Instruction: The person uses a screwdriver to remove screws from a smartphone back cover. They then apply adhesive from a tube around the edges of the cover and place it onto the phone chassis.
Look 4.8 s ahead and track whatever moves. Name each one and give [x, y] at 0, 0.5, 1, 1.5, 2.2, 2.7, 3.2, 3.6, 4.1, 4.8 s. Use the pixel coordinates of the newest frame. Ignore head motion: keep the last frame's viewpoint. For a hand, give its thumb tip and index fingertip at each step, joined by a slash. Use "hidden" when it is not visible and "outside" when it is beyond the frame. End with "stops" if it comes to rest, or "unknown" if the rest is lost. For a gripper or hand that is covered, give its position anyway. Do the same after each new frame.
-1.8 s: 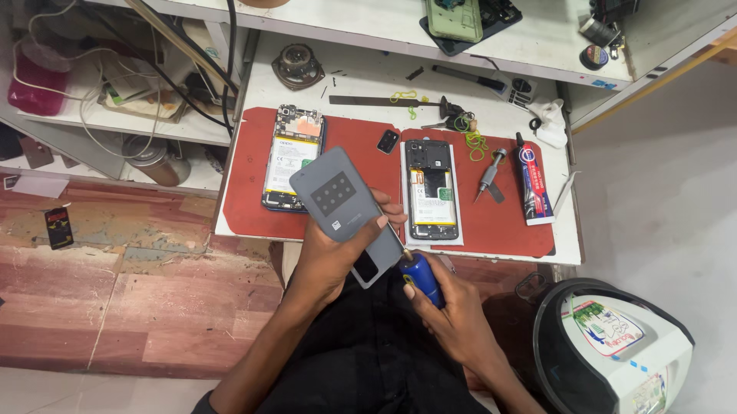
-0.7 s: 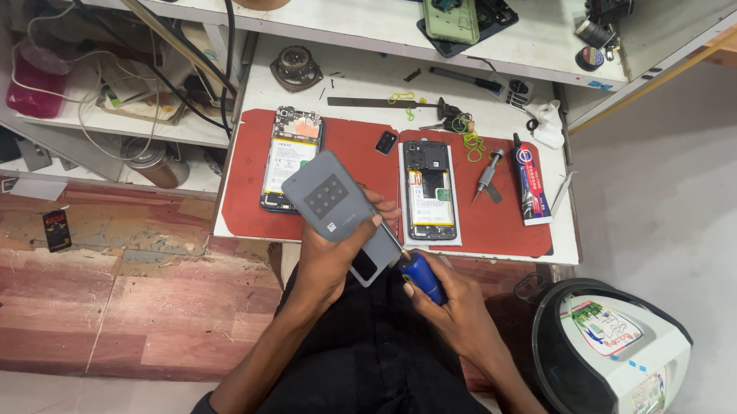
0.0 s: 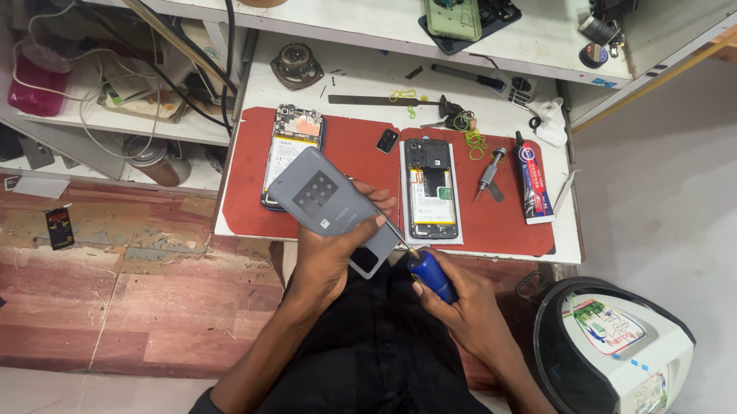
grey phone back cover: [333, 210] [326, 210] [326, 209] [322, 202] [288, 215] [283, 217] [279, 215] [281, 222] [280, 216] [273, 216]
blue electric rotary screwdriver: [438, 282] [442, 284] [448, 282] [448, 279] [427, 287] [422, 292] [428, 296] [425, 293] [422, 289] [429, 291]
left hand: [380, 221]/[368, 192] [376, 222]/[358, 187] [371, 220]/[357, 186] [365, 213]/[354, 177] [355, 207]/[327, 162] [340, 192]/[341, 170] [334, 189]/[337, 166] [329, 194]/[351, 163] [322, 186]/[344, 161] [318, 183]/[338, 159]
right hand: [415, 288]/[426, 251] [420, 291]/[427, 253] [424, 291]/[431, 253] [426, 287]/[431, 249] [405, 294]/[408, 257] [399, 301]/[401, 263] [405, 310]/[405, 267] [402, 301]/[404, 262] [398, 297]/[401, 260] [404, 302]/[404, 263]

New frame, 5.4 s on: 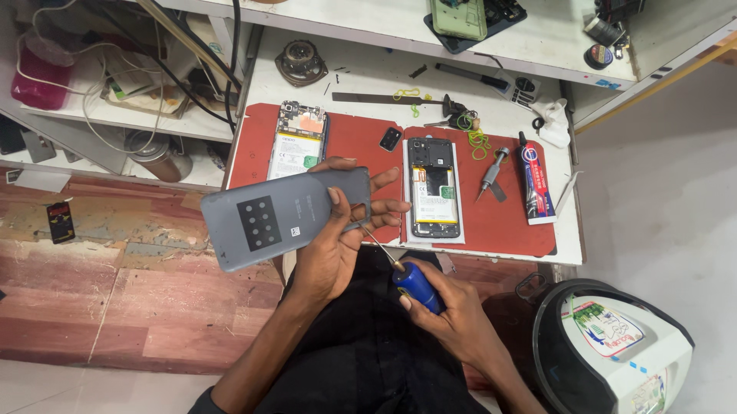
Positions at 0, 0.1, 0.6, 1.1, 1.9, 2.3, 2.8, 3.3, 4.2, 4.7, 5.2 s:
grey phone back cover: [287, 216] [287, 216] [284, 213] [286, 209] [298, 209] [300, 212] [307, 217] [313, 220] [314, 210] [312, 210] [323, 200]
blue electric rotary screwdriver: [424, 293] [424, 293] [421, 291] [421, 288] [420, 285] [414, 284] [412, 277] [415, 273] [423, 270] [428, 265] [446, 254]
left hand: [333, 185]/[355, 163] [332, 185]/[353, 162] [326, 183]/[349, 162] [326, 182]/[347, 161] [346, 187]/[361, 166] [350, 190]/[361, 165] [357, 193]/[385, 178] [362, 198]/[390, 180] [359, 193]/[391, 181] [356, 194]/[392, 186] [372, 204]/[400, 200]
right hand: [402, 301]/[403, 265] [402, 300]/[404, 263] [398, 298]/[404, 260] [399, 291]/[405, 257] [399, 287]/[403, 256] [392, 283]/[399, 252] [391, 273]/[399, 243] [394, 269]/[404, 239] [401, 267]/[412, 236] [405, 265]/[418, 232] [425, 259]/[440, 223]

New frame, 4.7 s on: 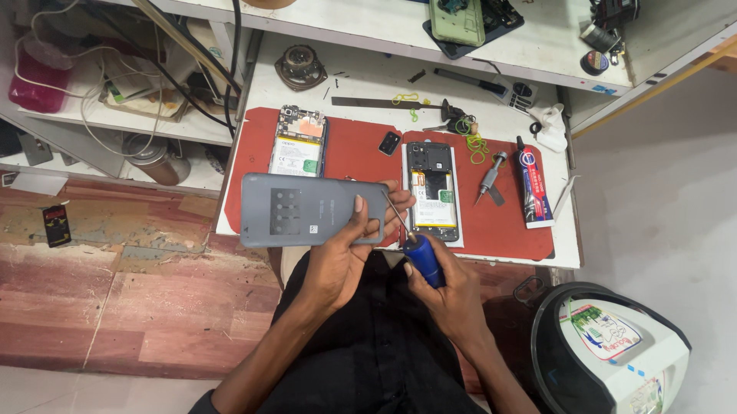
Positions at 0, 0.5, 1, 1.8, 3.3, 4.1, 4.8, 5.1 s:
grey phone back cover: [313, 212] [324, 201] [322, 199] [324, 194] [322, 202] [322, 206] [319, 175] [355, 170]
blue electric rotary screwdriver: [428, 267] [447, 256] [457, 256] [459, 253] [457, 259] [440, 268] [461, 264] [454, 264]
left hand: [358, 195]/[393, 188] [373, 206]/[401, 202] [373, 204]/[401, 202] [380, 204]/[396, 220] [373, 205]/[399, 198] [373, 202]/[398, 191] [372, 210]/[366, 210] [385, 218]/[369, 210]
right hand: [406, 267]/[418, 234] [425, 261]/[440, 225] [435, 263]/[452, 225] [439, 258]/[450, 216] [434, 260]/[448, 224] [417, 265]/[430, 232] [445, 255]/[450, 226] [439, 257]/[441, 228]

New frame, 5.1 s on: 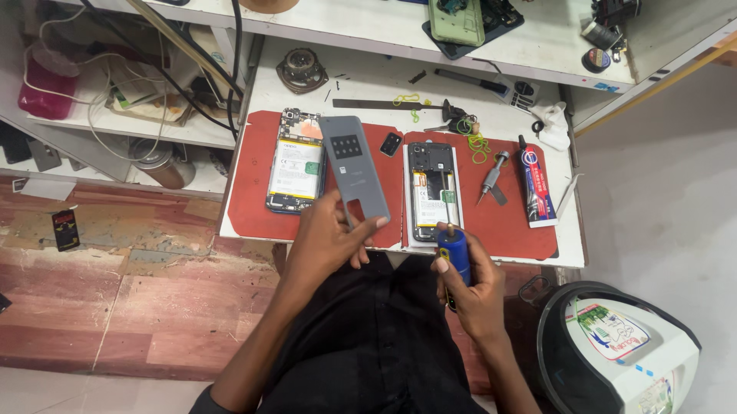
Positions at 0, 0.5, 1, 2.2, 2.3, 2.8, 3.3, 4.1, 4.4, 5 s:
grey phone back cover: [355, 171] [376, 185] stops
blue electric rotary screwdriver: [455, 265] [426, 291] [400, 309] [395, 319] [399, 310] [401, 322] [398, 325] [390, 303] [385, 282] [362, 299]
small flat metal blade: [499, 197] [499, 197] [499, 197] [499, 197] [499, 197] [499, 197] [499, 197] [499, 197] [499, 197] [487, 219]
left hand: [385, 219]/[369, 211] [369, 233]/[348, 190] [388, 219]/[419, 224] [381, 219]/[404, 232] [385, 217]/[418, 222] [394, 224]/[414, 240] [392, 229]/[410, 239] [377, 228]/[399, 237] [334, 212]/[356, 228] [368, 223]/[380, 248]
right hand: [439, 258]/[442, 228] [442, 258]/[411, 237] [407, 252]/[383, 264] [393, 261]/[374, 272] [405, 256]/[388, 277] [429, 251]/[397, 288] [417, 259]/[383, 288] [436, 248]/[396, 225] [430, 233]/[420, 221] [490, 192]/[506, 199]

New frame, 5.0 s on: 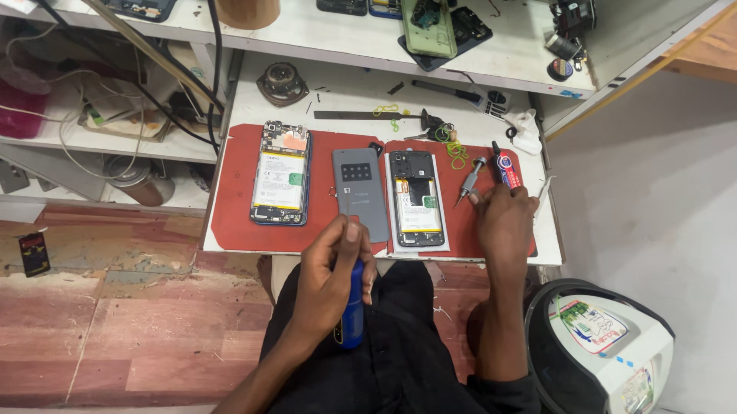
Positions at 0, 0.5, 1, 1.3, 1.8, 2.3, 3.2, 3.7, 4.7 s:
blue electric rotary screwdriver: [351, 304] [273, 260] [256, 237] [253, 231] [267, 224] [281, 229] [289, 233] [281, 230] [311, 326]
small flat metal blade: [469, 221] [463, 238] [400, 293] hidden hidden hidden hidden hidden [488, 238]
left hand: [354, 228]/[367, 253] [384, 282]/[366, 270] [360, 283]/[349, 270] [351, 282]/[348, 269] [371, 281]/[369, 265] [382, 288]/[370, 275] [381, 280]/[375, 272] [377, 277]/[365, 271] [394, 269]/[365, 308]
right hand: [472, 195]/[487, 201] [464, 230]/[460, 218] [394, 276]/[390, 269] [407, 290]/[407, 282] [422, 286]/[420, 278] [440, 280]/[443, 274] [429, 291]/[429, 278] [442, 296]/[438, 279] [487, 204]/[491, 192]

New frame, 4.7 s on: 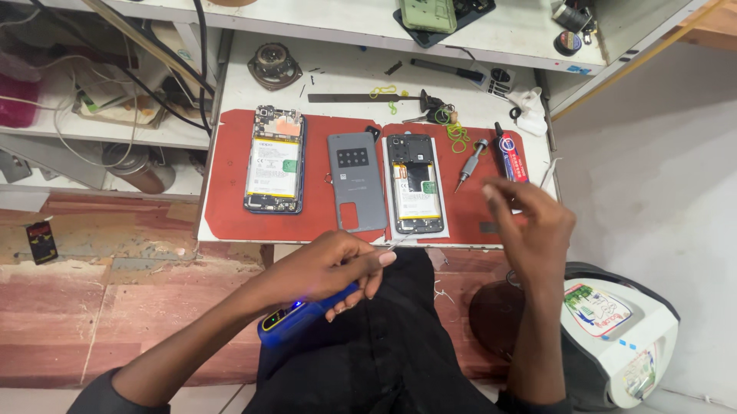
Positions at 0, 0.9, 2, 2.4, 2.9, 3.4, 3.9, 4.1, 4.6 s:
grey phone back cover: [357, 182] [357, 182] [357, 182] [357, 182] [357, 182] [357, 182] [357, 182] [357, 182] [335, 200]
blue electric rotary screwdriver: [305, 315] [309, 346] [291, 309] [387, 228] outside outside outside stops
left hand: [391, 256]/[361, 296] [409, 303]/[367, 346] [370, 223]/[351, 275] [379, 127]/[413, 158] [258, 161]/[268, 153] [251, 174]/[259, 164] [357, 252]/[356, 213] [348, 243]/[358, 223] [313, 199]/[315, 198]
right hand: [488, 189]/[492, 176] [434, 279]/[435, 279] [671, 264]/[691, 264] [394, 235]/[376, 222] [342, 10]/outside outside [420, 131]/[430, 102] [467, 173]/[473, 160] [512, 186]/[538, 179]

